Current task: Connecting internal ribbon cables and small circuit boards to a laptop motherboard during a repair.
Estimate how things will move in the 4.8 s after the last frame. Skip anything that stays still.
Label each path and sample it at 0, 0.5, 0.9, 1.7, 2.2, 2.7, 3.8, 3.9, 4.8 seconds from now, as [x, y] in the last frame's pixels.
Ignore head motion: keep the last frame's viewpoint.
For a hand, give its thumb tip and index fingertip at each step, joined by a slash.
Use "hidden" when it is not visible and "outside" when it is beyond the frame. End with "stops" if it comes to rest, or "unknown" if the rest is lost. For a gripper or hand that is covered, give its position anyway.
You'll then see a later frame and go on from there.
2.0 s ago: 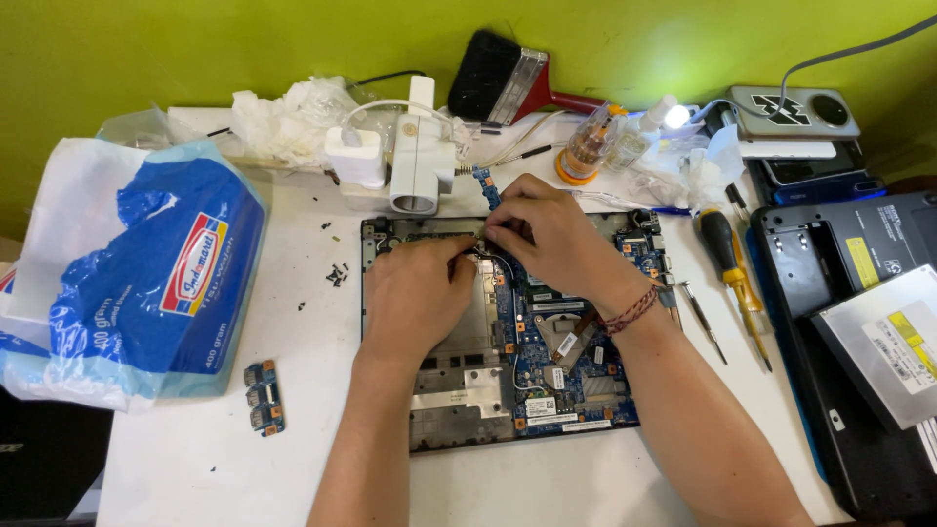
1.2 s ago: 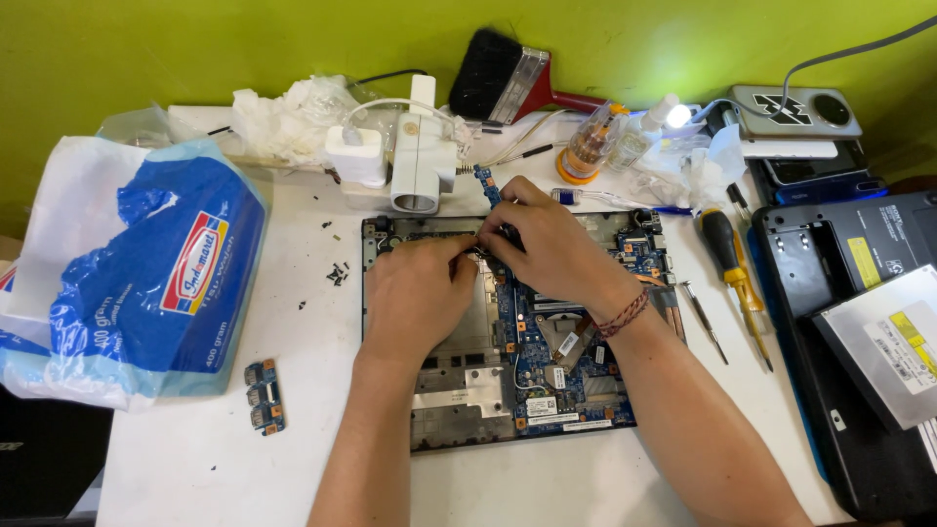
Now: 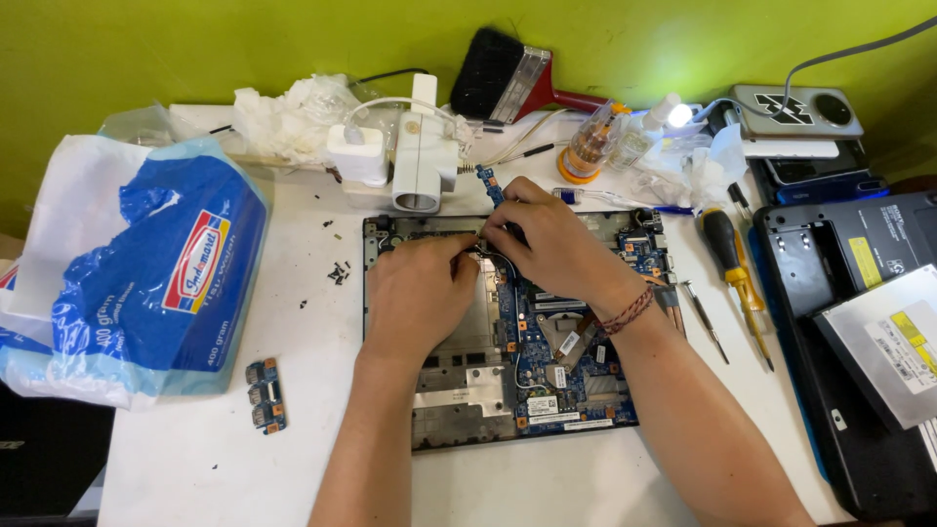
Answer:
narrow blue circuit board: [492, 187] [521, 179] [503, 188] [479, 212] [485, 204] [492, 210] [490, 213] [493, 208] [571, 232]
right hand: [487, 232]/[491, 231] [538, 212]/[520, 217] [513, 225]/[505, 220] [485, 239]/[485, 236] [493, 230]/[493, 228] [500, 240]/[498, 238] [501, 243]/[497, 242] [507, 236]/[508, 239] [583, 226]/[585, 226]

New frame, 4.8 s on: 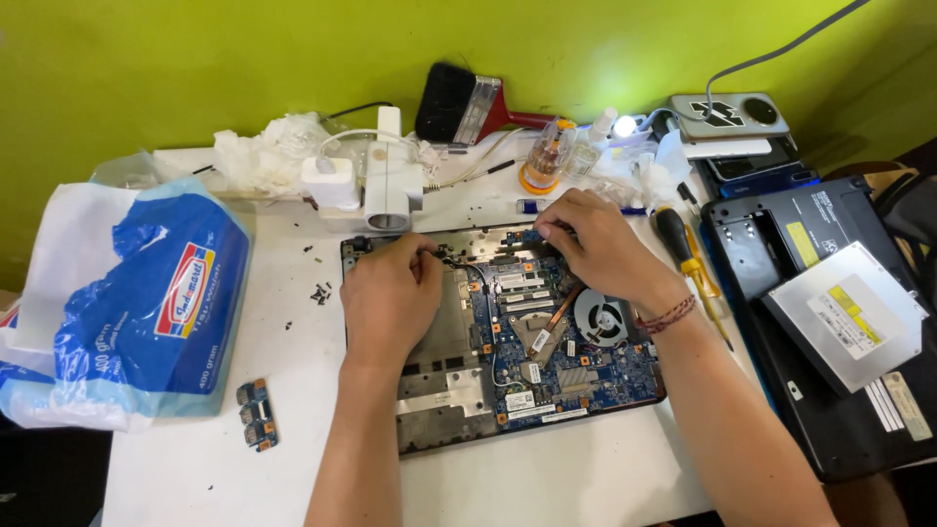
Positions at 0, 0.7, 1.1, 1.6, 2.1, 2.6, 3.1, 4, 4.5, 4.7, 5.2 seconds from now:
short white ribbon cable: hidden hidden [456, 240] [438, 232] [449, 232] [403, 280] stops
left hand: [421, 258]/[432, 257] [434, 260]/[439, 252] [442, 241]/[436, 266] [407, 232]/[407, 234] [419, 238]/[420, 234] [396, 300]/[401, 300] [315, 407]/[315, 427] [221, 526]/outside outside outside outside
right hand: [541, 231]/[544, 231] [529, 234]/[524, 222] [461, 272]/[451, 275] [470, 247]/[462, 243] [468, 215]/[467, 227] [475, 278]/[465, 275] [450, 386]/[444, 377] outside outside outside outside

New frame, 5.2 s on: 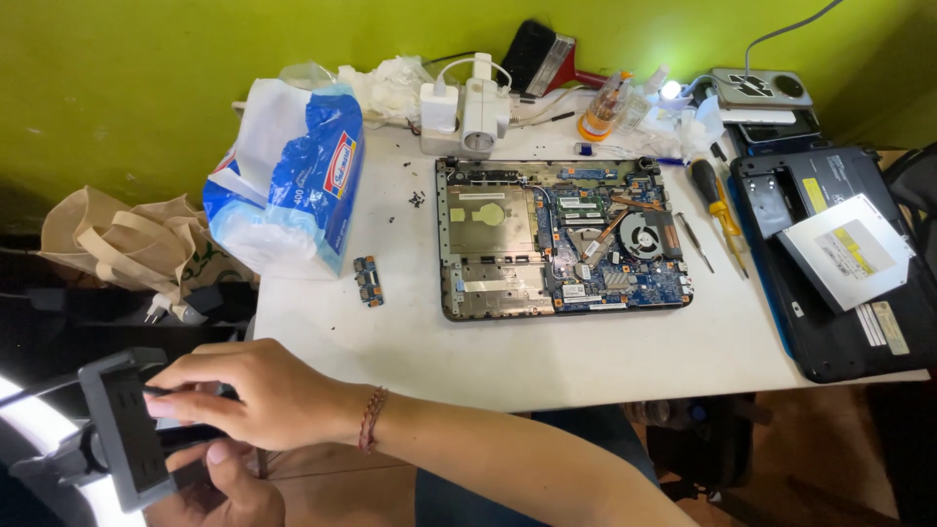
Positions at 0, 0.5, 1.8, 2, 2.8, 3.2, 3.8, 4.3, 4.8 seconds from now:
black power cord with plug: [198, 392] [319, 292] [475, 162] [482, 164] [483, 148] [480, 149] [481, 145] stops
left hand: [215, 442]/[233, 441] [295, 319]/[294, 296] [434, 164]/[449, 165] [476, 204]/[470, 173] [481, 158]/[464, 169] [463, 152]/[463, 171] [462, 152]/[450, 169] [468, 145]/[459, 167] [473, 141]/[471, 160]
right hand: [164, 409]/[149, 394] [295, 303]/[274, 291] [485, 177]/[489, 167] [480, 173]/[490, 168] [511, 166]/[516, 149] [490, 155]/[482, 167] [492, 151]/[484, 168] [490, 149]/[483, 165] [493, 151]/[502, 155]

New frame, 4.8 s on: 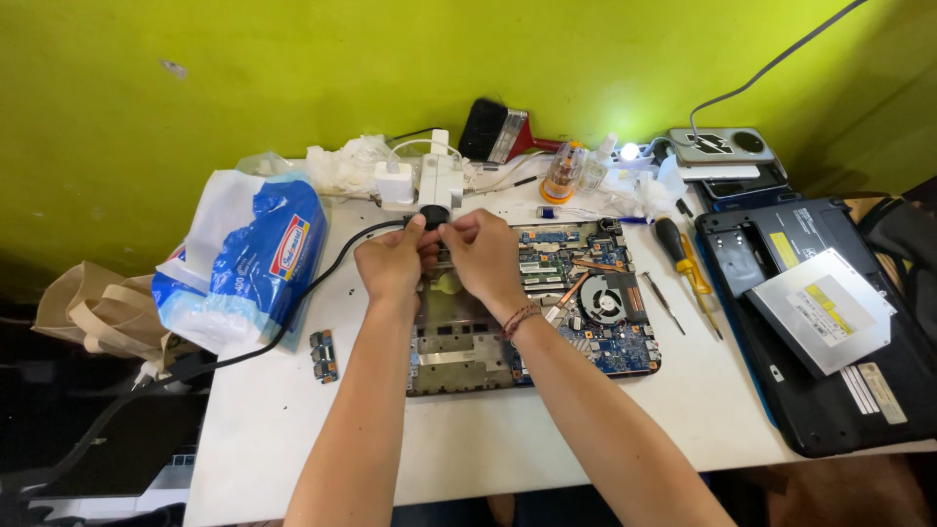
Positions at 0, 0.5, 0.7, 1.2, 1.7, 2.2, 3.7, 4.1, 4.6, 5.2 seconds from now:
narrow blue circuit board: [548, 237] [548, 237] [548, 237] [548, 237] [548, 237] [548, 237] [548, 237] [548, 237] [580, 264] [579, 251]
open laptop chassis with motherboard: [527, 306] [527, 306] [527, 306] [527, 306] [527, 306] [527, 307] [563, 338] [564, 337] [560, 338] [572, 338]
thin metal screwdriver: [663, 303] [663, 303] [663, 303] [663, 303] [663, 303] hidden [698, 282] [650, 237] [615, 247] [616, 236]
left hand: [423, 216]/[425, 232] [420, 215]/[423, 235] [420, 215]/[424, 234] [417, 215]/[427, 229] [410, 247]/[409, 241] [410, 284]/[392, 273] [504, 253]/[514, 242] [487, 250]/[490, 242] [487, 254]/[492, 253] [487, 250]/[496, 248]
right hand: [440, 226]/[453, 228] [442, 224]/[432, 199] [442, 226]/[435, 205] [440, 221]/[436, 206] [534, 216]/[514, 209] [645, 274]/[646, 255] [685, 302]/[698, 285] [642, 250]/[631, 248] [598, 261]/[596, 253] [599, 249]/[598, 246]

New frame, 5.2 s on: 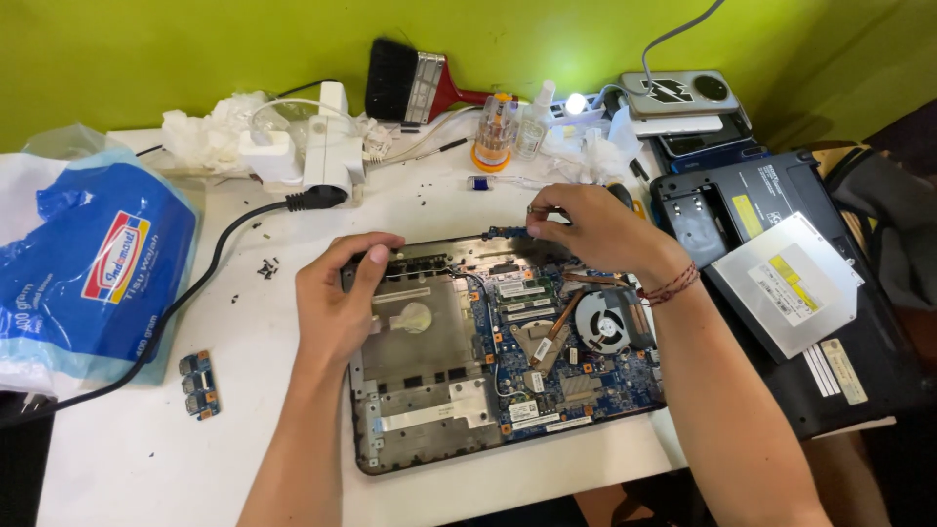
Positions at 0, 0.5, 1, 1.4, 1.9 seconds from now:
narrow blue circuit board: [511, 233] [446, 242] [443, 228] [440, 230] [441, 236]
thin metal screwdriver: [552, 214] [491, 219] [536, 218] [531, 201] hidden
left hand: [382, 246]/[396, 242] [443, 242]/[448, 223] [430, 229]/[443, 219] [437, 242]/[439, 223] [439, 246]/[439, 236]
right hand: [532, 230]/[533, 226] [470, 235]/[464, 234] [532, 226]/[518, 222] [534, 209]/[527, 202] [510, 230]/[503, 221]

